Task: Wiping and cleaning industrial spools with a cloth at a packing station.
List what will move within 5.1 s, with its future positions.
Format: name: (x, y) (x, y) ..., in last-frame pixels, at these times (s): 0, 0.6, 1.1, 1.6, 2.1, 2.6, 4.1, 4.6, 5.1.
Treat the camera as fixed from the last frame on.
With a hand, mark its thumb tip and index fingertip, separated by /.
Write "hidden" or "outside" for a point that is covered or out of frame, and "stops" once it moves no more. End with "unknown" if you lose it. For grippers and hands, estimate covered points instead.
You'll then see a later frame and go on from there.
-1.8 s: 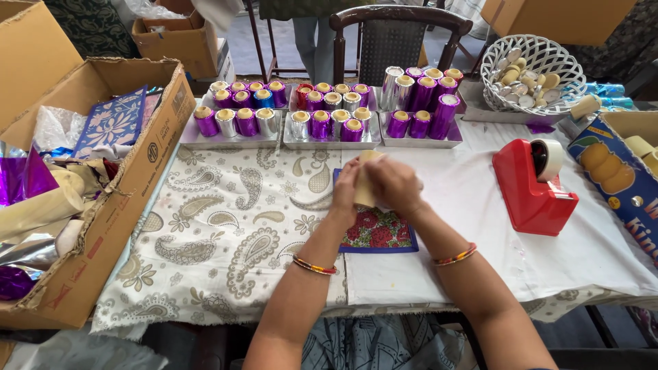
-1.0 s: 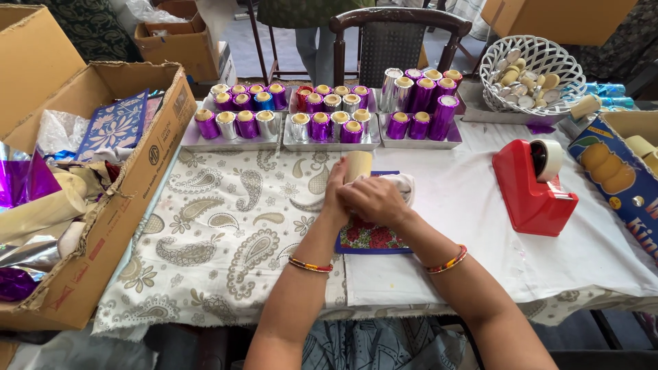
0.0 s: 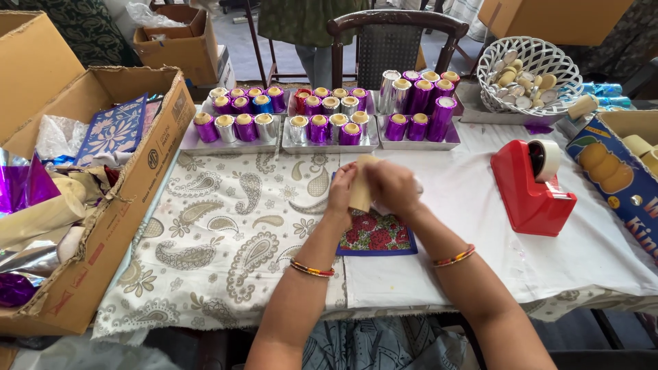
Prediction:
pale pink-white wiping cloth: (414, 189) (416, 188) (386, 201) (388, 203) (409, 186) (398, 189) (388, 202) (388, 203) (415, 189)
left hand: (354, 168)/(357, 165) (356, 169)/(365, 167) (357, 166)/(368, 168) (373, 173)/(376, 173) (359, 171)/(362, 168) (342, 162)/(350, 163) (363, 168)/(371, 167) (365, 170)/(375, 171) (362, 170)/(367, 171)
right hand: (368, 172)/(368, 168) (368, 171)/(368, 164) (374, 163)/(375, 157) (376, 162)/(376, 156) (352, 185)/(351, 176) (341, 200)/(339, 191) (379, 160)/(379, 153) (377, 162)/(376, 154) (363, 173)/(364, 167)

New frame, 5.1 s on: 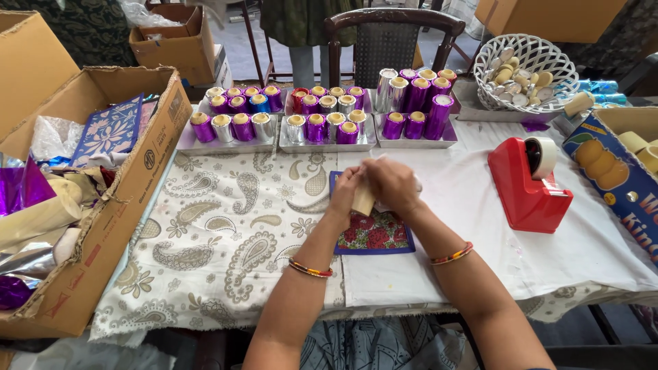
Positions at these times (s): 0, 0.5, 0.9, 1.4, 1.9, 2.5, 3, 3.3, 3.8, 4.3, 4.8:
cream cylindrical spool: (363, 191) (358, 171) (368, 192) (337, 166) (352, 186) (356, 186) (365, 182) (362, 192) (345, 173) (353, 190) (359, 189)
pale pink-white wiping cloth: (414, 187) (403, 186) (386, 201) (374, 177) (366, 160) (365, 164) (409, 153) (365, 149) (370, 145) (350, 154) (362, 142)
left hand: (362, 168)/(366, 169) (349, 161)/(354, 163) (364, 169)/(368, 162) (318, 162)/(331, 158) (347, 164)/(355, 162) (349, 164)/(358, 159) (358, 165)/(365, 166) (355, 167)/(374, 167) (334, 157)/(349, 154) (346, 165)/(361, 158) (351, 164)/(359, 157)
right hand: (363, 171)/(363, 165) (347, 191)/(345, 179) (382, 154)/(383, 147) (345, 197)/(345, 189) (362, 175)/(364, 168) (362, 169)/(365, 157) (404, 140)/(403, 135) (374, 161)/(376, 156) (364, 171)/(360, 163) (359, 171)/(353, 150) (370, 160)/(365, 140)

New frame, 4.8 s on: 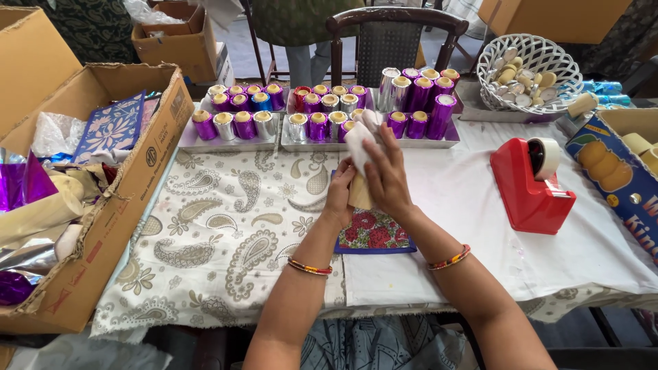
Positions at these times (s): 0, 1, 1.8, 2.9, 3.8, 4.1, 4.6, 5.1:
cream cylindrical spool: (360, 188) (359, 189) (364, 178) (358, 177) (344, 188) (362, 183) (346, 189) (353, 183)
pale pink-white wiping cloth: (363, 141) (369, 139) (389, 124) (381, 128) (357, 139) (387, 125) (358, 141) (354, 141)
left hand: (351, 164)/(360, 156) (357, 165)/(362, 157) (357, 163)/(362, 161) (345, 163)/(359, 156) (334, 161)/(346, 152) (359, 165)/(367, 163) (336, 158)/(351, 153) (328, 161)/(343, 152)
right hand: (371, 159)/(366, 139) (359, 169)/(357, 150) (379, 154)/(376, 145) (370, 159)/(368, 144) (353, 174)/(348, 152) (372, 157)/(368, 138) (347, 183)/(341, 167) (340, 187)/(335, 167)

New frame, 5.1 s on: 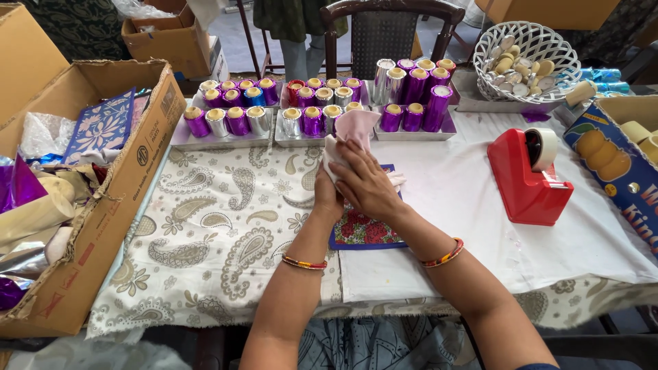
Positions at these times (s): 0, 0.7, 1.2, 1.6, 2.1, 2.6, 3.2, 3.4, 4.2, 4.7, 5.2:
cream cylindrical spool: (351, 178) (362, 167) (364, 175) (349, 183) (364, 169) (359, 180) (348, 167) (354, 157) (345, 152) (339, 156) (327, 155)
pale pink-white wiping cloth: (351, 136) (378, 179) (376, 157) (354, 143) (380, 181) (376, 155) (365, 164) (348, 152) (347, 181) (355, 183) (354, 191)
left hand: (325, 156)/(340, 146) (375, 172)/(364, 150) (365, 163)/(361, 151) (343, 158)/(351, 151) (374, 171)/(364, 156) (359, 160)/(362, 161) (340, 155)/(347, 154) (329, 155)/(343, 147) (324, 154)/(333, 146) (336, 151)/(341, 151) (324, 149)/(325, 144)
right hand: (338, 182)/(332, 162) (376, 143)/(381, 142) (375, 147)/(382, 139) (347, 168)/(345, 147) (382, 140)/(370, 150) (369, 146)/(379, 147) (366, 152)/(366, 138) (341, 174)/(345, 140) (337, 179)/(346, 140) (348, 168)/(356, 137) (343, 174)/(341, 145)

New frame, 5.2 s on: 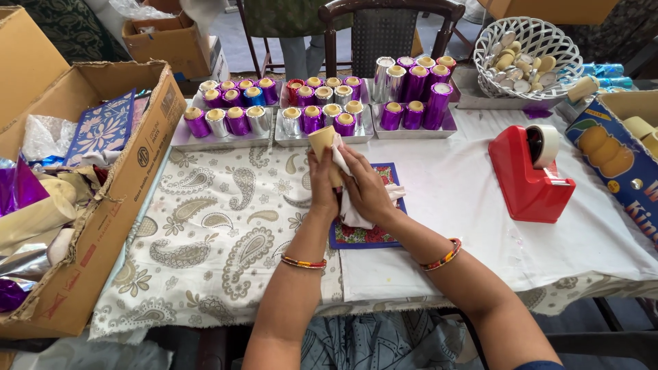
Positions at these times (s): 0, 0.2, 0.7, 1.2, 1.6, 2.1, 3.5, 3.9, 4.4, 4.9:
cream cylindrical spool: (327, 154) (334, 157) (357, 175) (367, 184) (357, 178) (368, 171) hidden (359, 189) (368, 186) hidden
pale pink-white wiping cloth: (354, 190) (356, 190) (368, 163) (387, 178) (374, 173) (391, 193) (340, 148) (380, 134) (397, 125) (361, 149)
left hand: (324, 148)/(325, 143) (319, 148)/(329, 142) (360, 160)/(362, 149) (377, 173)/(378, 167) (364, 164)/(364, 156) (385, 179)/(367, 148) (321, 159)/(337, 152) (354, 162)/(364, 156) (370, 164)/(379, 162) (348, 159)/(364, 160)
right hand: (343, 173)/(340, 144) (349, 167)/(346, 144) (369, 150)/(365, 135) (398, 133)/(390, 148) (366, 148)/(366, 146) (374, 141)/(381, 146) (331, 189)/(332, 168) (358, 159)/(372, 153) (380, 150)/(390, 147) (341, 186)/(351, 181)

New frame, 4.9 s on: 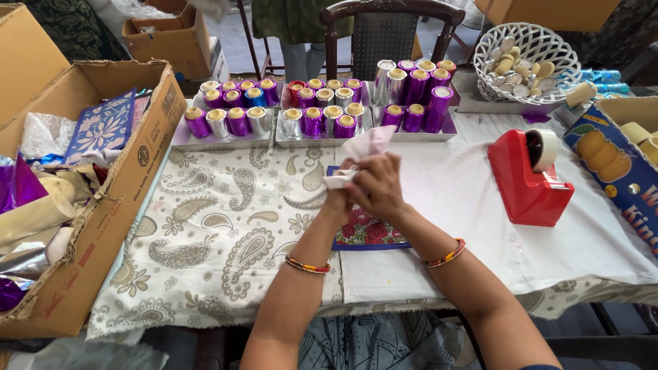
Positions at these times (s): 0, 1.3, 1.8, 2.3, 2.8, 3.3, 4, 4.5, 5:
cream cylindrical spool: hidden (349, 150) (359, 152) (354, 190) (361, 183) (357, 184) (360, 185) (353, 194) hidden
pale pink-white wiping cloth: (364, 150) (342, 165) (351, 159) (364, 143) (378, 140) (370, 142) (379, 140) (361, 149) (342, 159)
left hand: (350, 160)/(366, 162) (335, 160)/(354, 161) (338, 160)/(354, 153) (346, 162)/(349, 151) (352, 158)/(360, 158) (348, 161)/(356, 157) (347, 160)/(362, 159) (341, 162)/(353, 159) (328, 160)/(349, 157)
right hand: (344, 187)/(354, 183) (338, 197)/(338, 188) (340, 189)/(337, 179) (354, 169)/(356, 162) (366, 155)/(375, 156) (356, 162)/(365, 163) (364, 157)/(373, 158) (349, 175)/(357, 173) (338, 193)/(340, 191)

